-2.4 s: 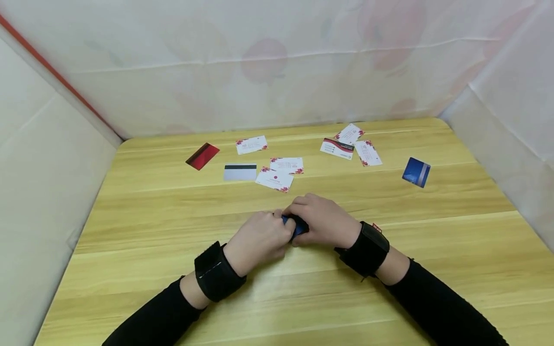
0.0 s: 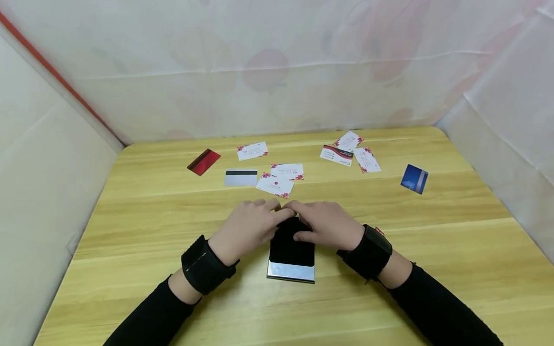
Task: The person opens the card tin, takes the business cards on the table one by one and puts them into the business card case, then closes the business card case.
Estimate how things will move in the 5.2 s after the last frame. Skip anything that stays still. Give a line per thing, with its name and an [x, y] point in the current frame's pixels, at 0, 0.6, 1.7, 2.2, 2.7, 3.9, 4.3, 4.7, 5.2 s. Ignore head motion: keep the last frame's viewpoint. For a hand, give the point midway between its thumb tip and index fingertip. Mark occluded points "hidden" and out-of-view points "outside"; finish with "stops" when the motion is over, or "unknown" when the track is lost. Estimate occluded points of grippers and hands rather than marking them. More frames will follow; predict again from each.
white business card with pink floral corners: [275, 185] [275, 185] [275, 185] [275, 185] [275, 185] [304, 213] [306, 214] [310, 213] [318, 221]
left hand: [286, 221] [283, 248] [286, 251] [285, 256] stops
right hand: [291, 227] [293, 231] [290, 231] [289, 215] [292, 217] [307, 214] [305, 212] [309, 213] [316, 217]

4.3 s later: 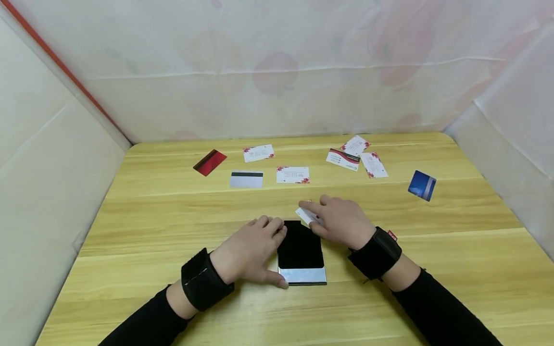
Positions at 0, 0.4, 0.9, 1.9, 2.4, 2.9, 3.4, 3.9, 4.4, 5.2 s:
white business card with pink floral corners: [312, 218] [315, 216] [324, 225] [328, 225] [325, 199] [313, 215] [298, 218] [318, 220] [311, 230] [306, 235]
right hand: [311, 216] [314, 217] [322, 221] [329, 219] [324, 196] [319, 200] [317, 214] [309, 209] [301, 227] [300, 228]

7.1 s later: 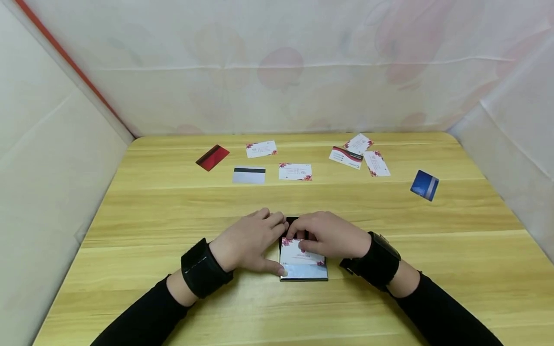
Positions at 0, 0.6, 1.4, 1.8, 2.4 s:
right hand: [297, 245] [298, 256] [296, 256] [298, 260] [317, 211]

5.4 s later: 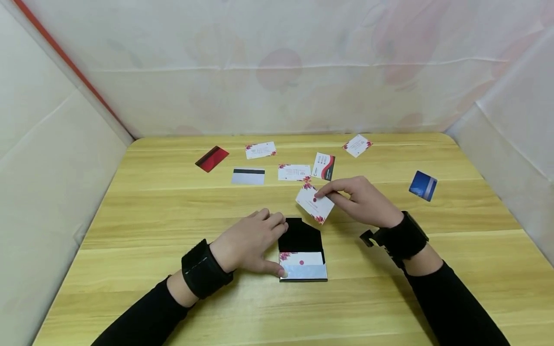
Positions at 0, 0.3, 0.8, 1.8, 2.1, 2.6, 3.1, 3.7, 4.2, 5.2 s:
white business card with pink floral corners: [315, 203] [312, 203] [309, 216] [302, 256] [302, 259] stops
black and white business card with red wave: [323, 166] [323, 166] [323, 166] [323, 166] [323, 166] [323, 166] [323, 166] [323, 166] [326, 174] [330, 216]
right hand: [327, 196] [325, 198] [319, 207] [307, 246] [302, 255] [300, 260] [300, 258] [313, 219] [326, 198] [324, 213]

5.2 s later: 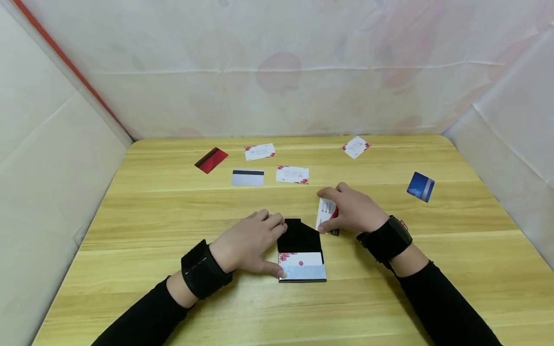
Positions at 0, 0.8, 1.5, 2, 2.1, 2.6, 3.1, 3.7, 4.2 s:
black and white business card with red wave: [328, 216] [328, 202] [328, 191] [317, 199] [315, 201] [311, 212] [303, 236] [301, 245] [300, 258]
right hand: [323, 213] [328, 212] [329, 196] [326, 187] [325, 191] [317, 204] [311, 228] [308, 237] [306, 252]

